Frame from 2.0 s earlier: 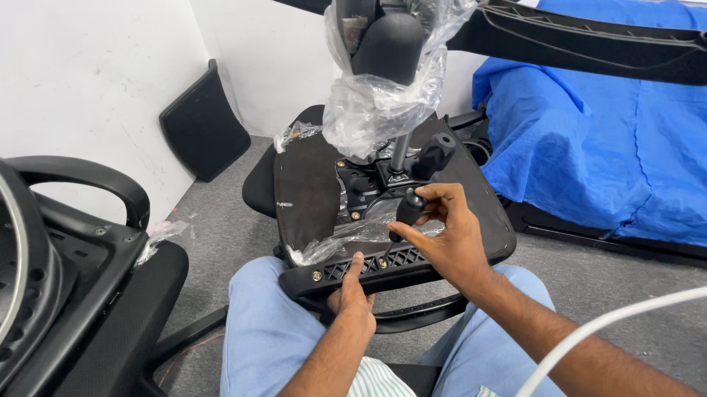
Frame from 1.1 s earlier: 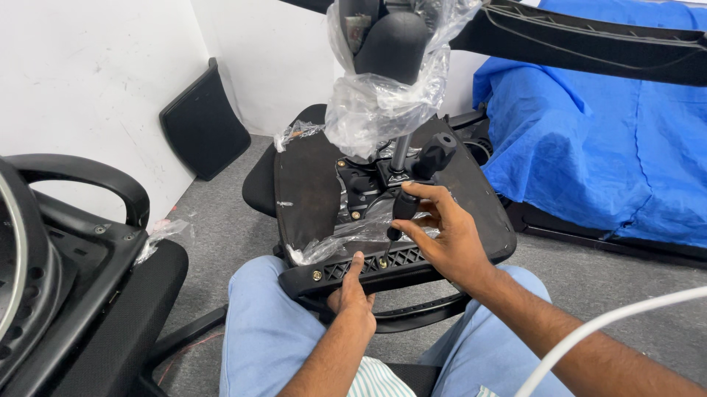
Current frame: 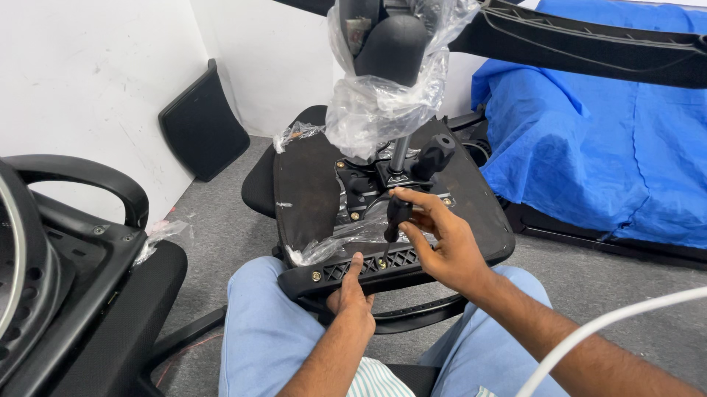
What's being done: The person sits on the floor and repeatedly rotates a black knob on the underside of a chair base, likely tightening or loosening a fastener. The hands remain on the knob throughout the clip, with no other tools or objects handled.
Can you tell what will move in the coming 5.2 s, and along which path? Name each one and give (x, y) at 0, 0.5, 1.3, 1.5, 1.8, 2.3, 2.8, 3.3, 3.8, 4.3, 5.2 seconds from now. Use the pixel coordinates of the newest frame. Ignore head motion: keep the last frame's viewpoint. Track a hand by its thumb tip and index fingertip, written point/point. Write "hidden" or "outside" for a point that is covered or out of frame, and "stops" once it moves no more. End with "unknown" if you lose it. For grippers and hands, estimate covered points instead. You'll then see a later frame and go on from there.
right hand: (399, 228)/(398, 191) (400, 240)/(409, 190) (398, 234)/(408, 190) (400, 232)/(410, 190) (400, 232)/(411, 191) (390, 236)/(410, 194) (389, 230)/(413, 194) (393, 228)/(395, 188) (394, 227)/(410, 196) (396, 232)/(408, 194) (401, 223)/(407, 190)

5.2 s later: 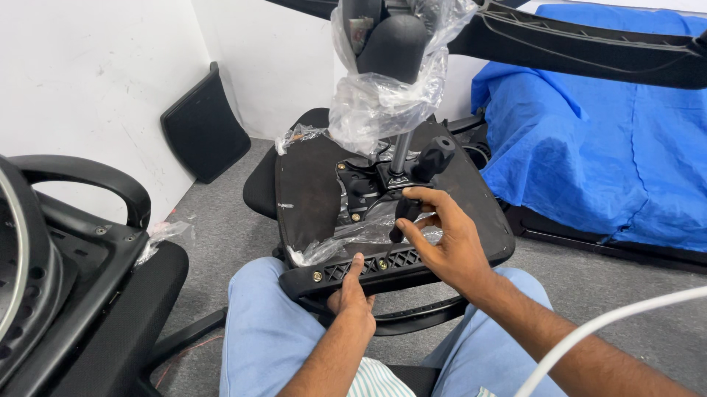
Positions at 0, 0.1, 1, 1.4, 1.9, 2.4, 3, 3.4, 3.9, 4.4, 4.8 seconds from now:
right hand: (401, 224)/(408, 191) (405, 229)/(406, 194) (391, 234)/(416, 196) (395, 233)/(410, 192) (396, 230)/(418, 193) (400, 232)/(399, 190) (393, 236)/(401, 192) (399, 232)/(402, 189) (398, 230)/(405, 186) (396, 229)/(412, 190) (394, 237)/(397, 189)

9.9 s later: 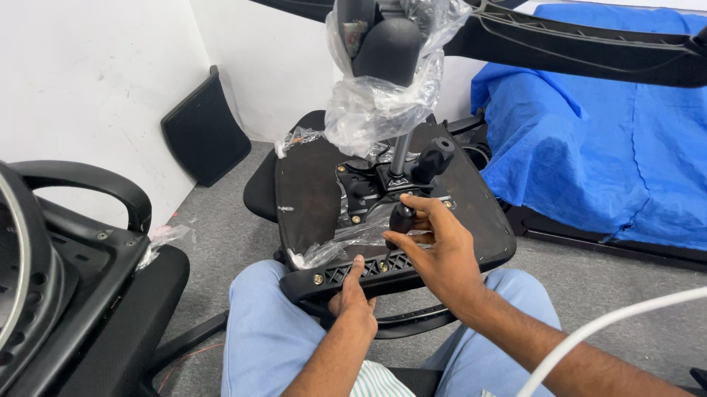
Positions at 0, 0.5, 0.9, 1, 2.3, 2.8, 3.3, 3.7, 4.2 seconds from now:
black-handled screwdriver: (400, 222) (504, 192) (475, 267) (468, 274) (428, 250) (428, 266) (419, 270) (416, 270) (420, 275)
black office chair with wheeled base: (388, 192) (389, 192) (400, 200) (394, 201) (389, 202) (395, 205) (394, 204) (396, 205) (400, 204)
black plastic armrest: (374, 277) (371, 277) (363, 280) (350, 280) (331, 285) stops
left hand: (361, 260)/(356, 288) (353, 255)/(351, 276) (342, 252)/(335, 278) (330, 250)/(326, 271) (386, 288)/(361, 286) (384, 287)/(367, 284) (378, 268)/(369, 278) (375, 252)/(378, 275) (375, 254)/(377, 277)
right hand: (391, 236)/(404, 199) (497, 187)/(511, 145) (466, 281)/(468, 267) (458, 292)/(465, 280) (411, 261)/(420, 258) (415, 320)/(413, 234) (409, 322)/(413, 247) stops

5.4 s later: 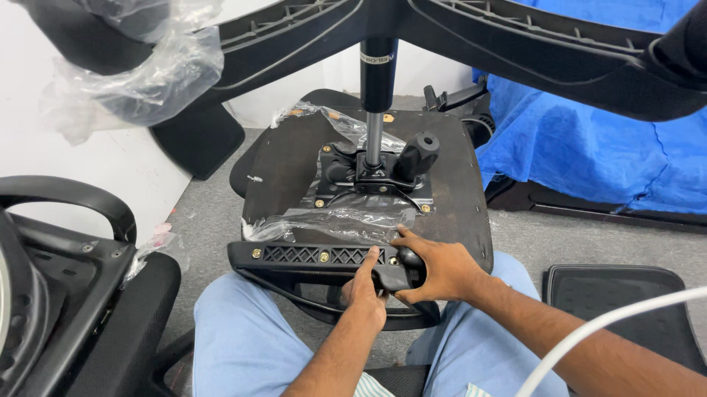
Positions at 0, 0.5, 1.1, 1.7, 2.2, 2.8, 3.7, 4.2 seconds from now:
black-handled screwdriver: (410, 259) (411, 264) (416, 271) (403, 262) (397, 243) (384, 232) stops
black office chair with wheeled base: (368, 184) (374, 186) (375, 191) (377, 194) (382, 194) (382, 190) stops
left hand: (373, 250)/(373, 264) (374, 251)/(377, 268) (372, 260)/(376, 273) (366, 257)/(355, 284) (232, 262)/(231, 263) (187, 307)/(157, 288) (186, 299)/(139, 291) (187, 314)/(145, 309)
right hand: (402, 299)/(395, 239) (401, 306)/(396, 243) (397, 289)/(399, 253) (386, 287)/(388, 246) (384, 262)/(392, 240) (371, 248)/(385, 233) stops

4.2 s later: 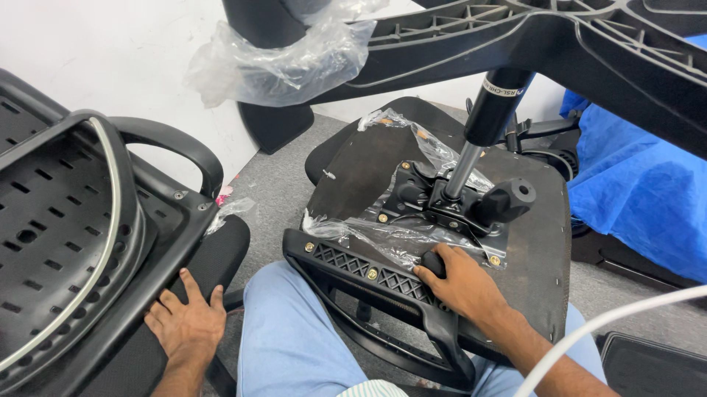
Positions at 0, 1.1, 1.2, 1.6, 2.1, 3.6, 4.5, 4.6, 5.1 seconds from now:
black-handled screwdriver: (433, 264) (432, 263) (432, 263) (431, 262) (433, 262) (471, 265) (493, 286) (488, 288) (473, 291)
small brass bolt: hidden hidden hidden hidden hidden (430, 270) (450, 288) (449, 295) (437, 305)
left hand: (217, 288)/(180, 274) (196, 284)/(169, 278) (195, 284)/(170, 276) (194, 288)/(172, 277) (197, 291)/(181, 281) (430, 271)/(427, 263) (432, 336)/(440, 287) (432, 342)/(436, 284) (431, 346)/(433, 284)
right hand: (417, 269)/(434, 258) (416, 269)/(432, 260) (415, 268)/(432, 259) (416, 268)/(431, 258) (416, 267)/(432, 255) (436, 274)/(434, 268) (460, 292)/(452, 288) (460, 301)/(452, 293) (449, 306)/(441, 299)

